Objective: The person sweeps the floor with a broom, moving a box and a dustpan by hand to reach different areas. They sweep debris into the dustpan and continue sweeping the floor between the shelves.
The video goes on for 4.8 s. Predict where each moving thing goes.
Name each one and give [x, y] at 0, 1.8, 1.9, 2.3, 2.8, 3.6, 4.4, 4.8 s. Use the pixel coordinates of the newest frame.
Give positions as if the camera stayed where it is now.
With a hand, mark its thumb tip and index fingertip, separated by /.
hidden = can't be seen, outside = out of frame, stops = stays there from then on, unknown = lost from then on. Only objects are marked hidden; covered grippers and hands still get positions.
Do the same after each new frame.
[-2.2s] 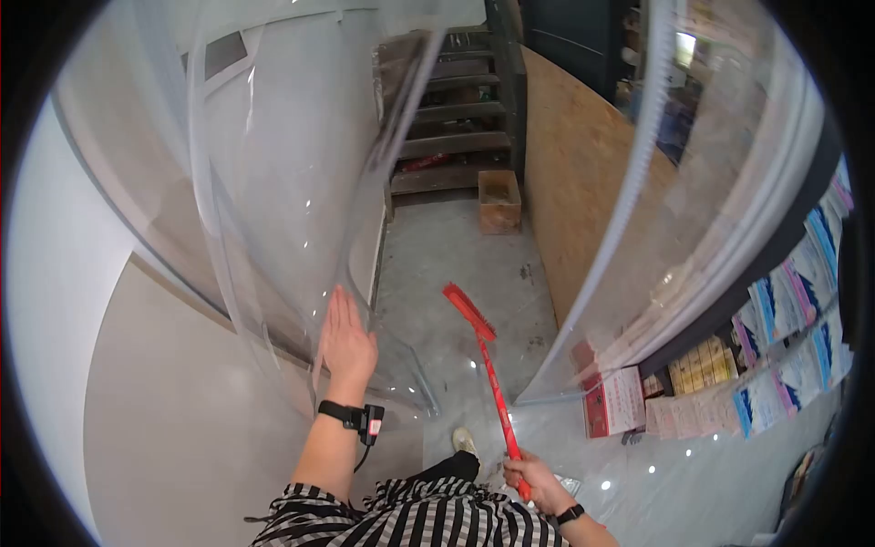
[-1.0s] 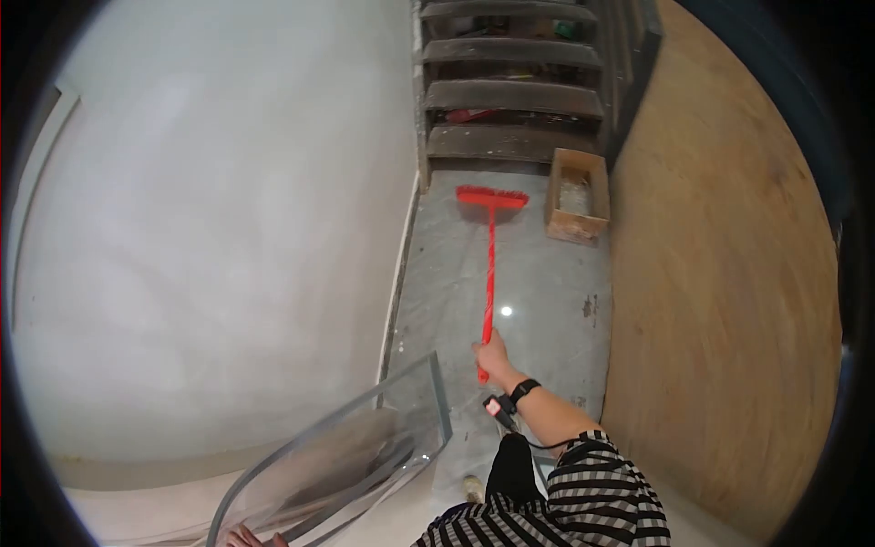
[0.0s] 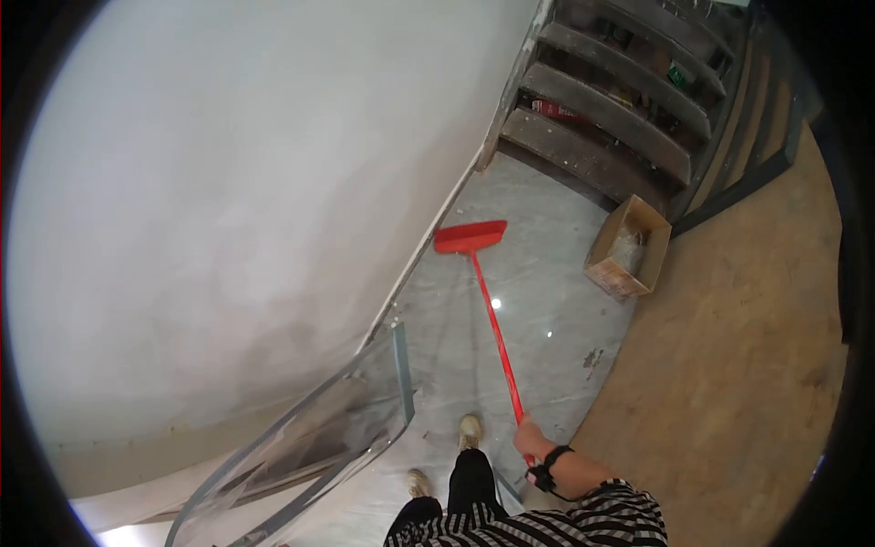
red broom: [492, 317] [440, 396] [446, 400] [466, 438] [465, 451] [454, 431] [427, 508] outside
clear plastic door curtain panel: [308, 444] [269, 512] [282, 508] [279, 514] [280, 526] outside outside outside
left hand: [218, 544]/outside outside outside outside outside outside outside outside
right hand: [527, 442]/[531, 430] [531, 482]/[529, 462] [531, 485]/[530, 467] [569, 514]/[569, 496] [553, 509]/[552, 494] [467, 488]/[472, 482] outside outside

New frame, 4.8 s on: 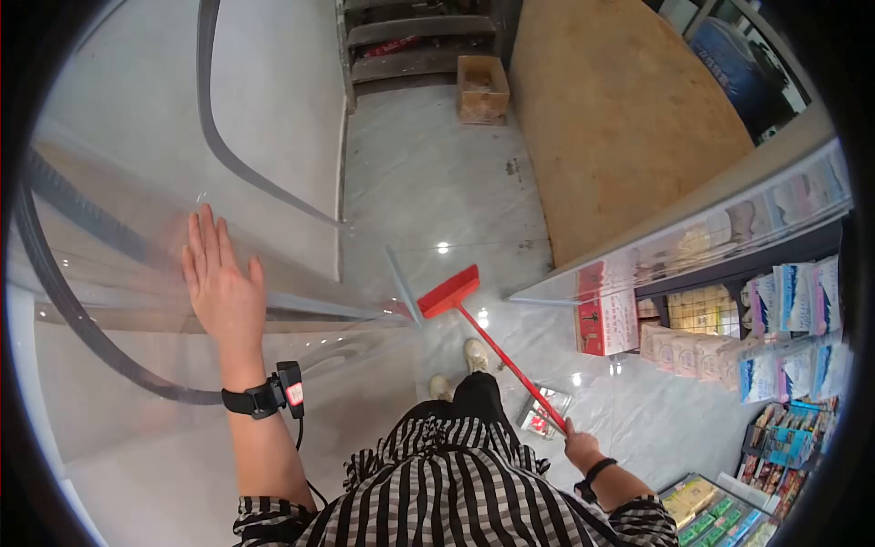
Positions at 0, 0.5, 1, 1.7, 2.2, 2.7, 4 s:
red broom: [498, 350] [495, 300] [436, 251] [459, 278] [541, 306] [510, 301] [517, 425]
clear plastic door curtain panel: [232, 260] [242, 266] [246, 284] [251, 282] [259, 274] [271, 255] [436, 239]
left hand: [243, 256]/[218, 218] [249, 259]/[226, 220] [245, 259]/[231, 214] [249, 260]/[237, 214] [245, 262]/[231, 218] [285, 241]/[274, 200] [410, 437]/[405, 415]
right hand: [570, 440]/[572, 418] [566, 398]/[568, 376] [512, 303]/[504, 286] [548, 322]/[536, 306] [639, 361]/[629, 343] [563, 393]/[563, 370] [555, 510]/[560, 491]

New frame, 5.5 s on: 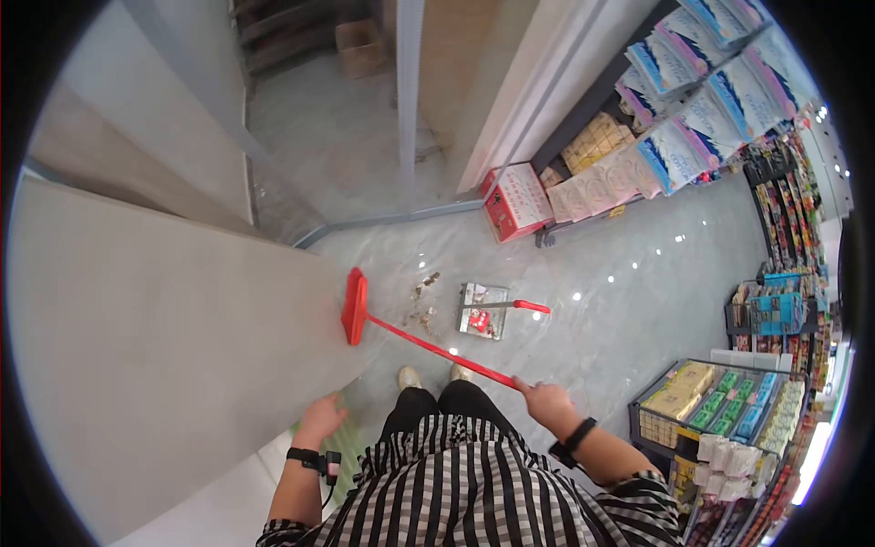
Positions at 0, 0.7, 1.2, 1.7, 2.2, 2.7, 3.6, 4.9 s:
red broom: [427, 346] [524, 362] [535, 390] [586, 386] [547, 289] [529, 266] [495, 307] [533, 337]
dustpan with red grip: [484, 312] [484, 312] [483, 312] [468, 291] [411, 339] [407, 426] [414, 424] [422, 441]
left hand: [345, 411]/[337, 395] [537, 337]/[529, 321] [533, 310]/[528, 308] [507, 307]/[493, 316] [474, 406]/[479, 419] [432, 476]/[440, 487] [430, 504]/[436, 512] [443, 518]/[449, 524]
right hand: [538, 398]/[525, 379] [613, 410]/[605, 394] [653, 435]/[644, 426] [673, 442]/[670, 429] [628, 346]/[624, 331] [598, 322]/[595, 307] [568, 360]/[564, 344] [643, 332]/[631, 318]

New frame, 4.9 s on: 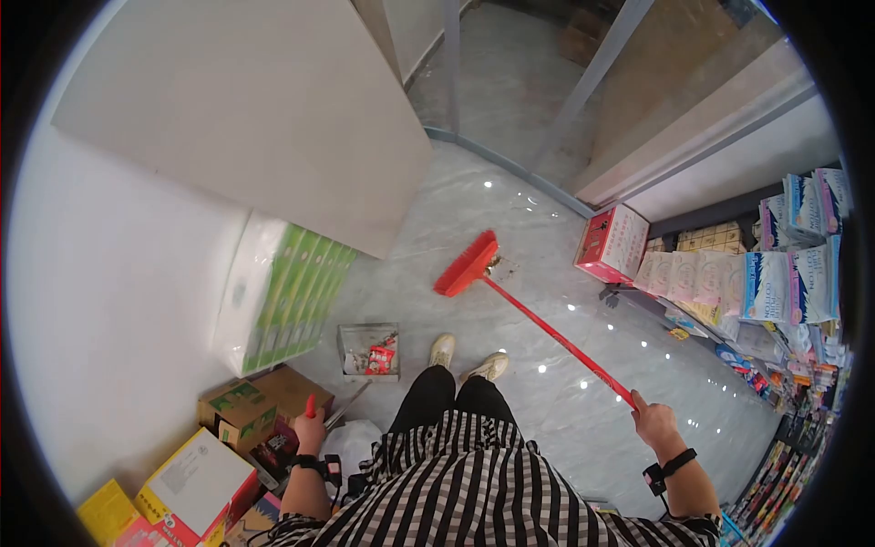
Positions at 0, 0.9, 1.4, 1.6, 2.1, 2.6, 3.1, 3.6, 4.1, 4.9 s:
red broom: [543, 325] [519, 324] [585, 330] [562, 291] [556, 346] [549, 403] [547, 437] [536, 430] [484, 395] [485, 377]
dustpan with red grip: [369, 353] [366, 365] [383, 340] [397, 333] [419, 324] [426, 316] [442, 319] [450, 321] [447, 313] [434, 309]
left hand: [318, 409]/[317, 420] [309, 418]/[309, 428] [322, 396]/[319, 406] [329, 388]/[325, 399] [341, 353]/[331, 365] [361, 324]/[350, 329] [388, 345]/[376, 341] [409, 340]/[402, 337] [425, 337]/[421, 336] [406, 334]/[404, 334]
right hand: [634, 412]/[634, 390] [619, 375]/[611, 357] [663, 412]/[665, 394] [618, 393]/[622, 373] [557, 446]/[567, 433] [509, 526]/[519, 516] outside/[504, 540] [489, 519]/[499, 520] [453, 506]/[461, 505] [475, 485]/[481, 483]

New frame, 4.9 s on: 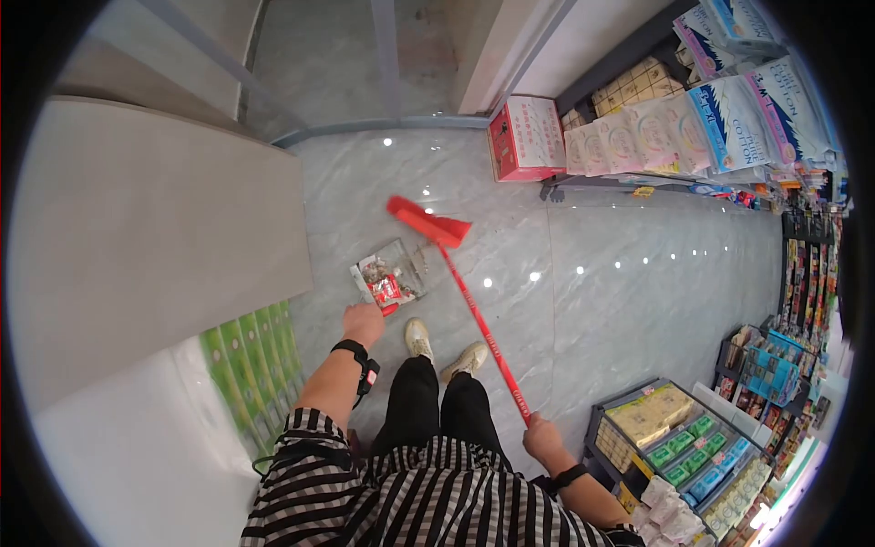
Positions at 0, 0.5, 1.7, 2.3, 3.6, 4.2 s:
red broom: [477, 317] [493, 323] [434, 349] [429, 323] [410, 312] [413, 253]
dustpan with red grip: [390, 278] [385, 270] [349, 293] [332, 313] [328, 338] [359, 375]
left hand: [375, 318]/[374, 319] [364, 322]/[364, 324] [337, 339]/[337, 343] [325, 363]/[326, 365] [341, 396]/[337, 401] [371, 433]/[372, 440]
right hand: [531, 429]/[536, 424] [557, 462]/[566, 452] [532, 444]/[538, 434] [523, 414]/[529, 404] [551, 379]/[553, 371] [526, 296]/[517, 278]

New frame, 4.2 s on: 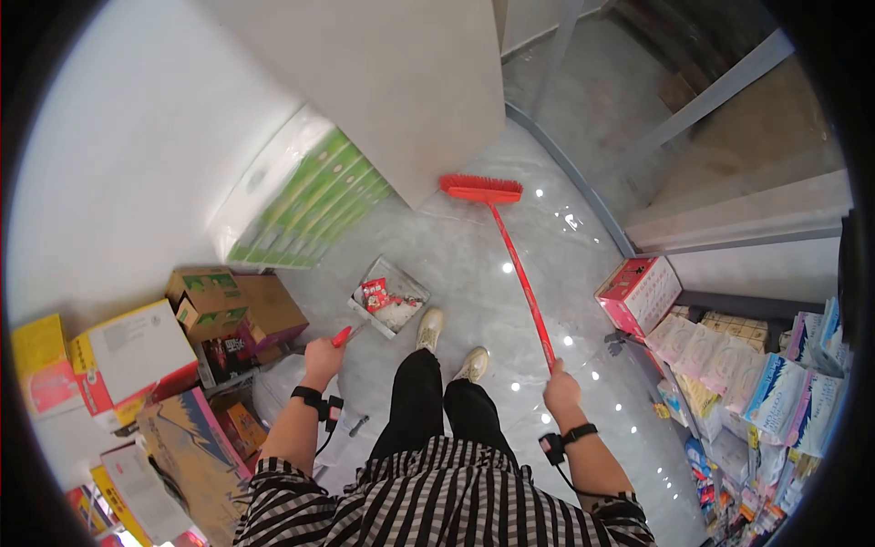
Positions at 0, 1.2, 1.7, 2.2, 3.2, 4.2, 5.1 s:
red broom: [521, 271] [387, 322] [532, 409] [362, 370] [398, 423] [609, 400] [591, 347]
dustpan with red grip: [387, 298] [377, 428] [367, 448] [365, 442] [366, 492] [421, 439] [421, 276]
left hand: [343, 343]/[335, 349] [365, 488]/[366, 497] [365, 498]/[367, 503] [370, 503]/[372, 509] [379, 531]/[383, 534] [379, 490]/[380, 497] [381, 324]/[377, 331]
right hand: [554, 380]/[561, 363] [474, 365]/[465, 346] [611, 479]/[609, 459] [466, 422]/[455, 403] [507, 436]/[489, 422] [665, 473]/[669, 456] [618, 452]/[623, 433]

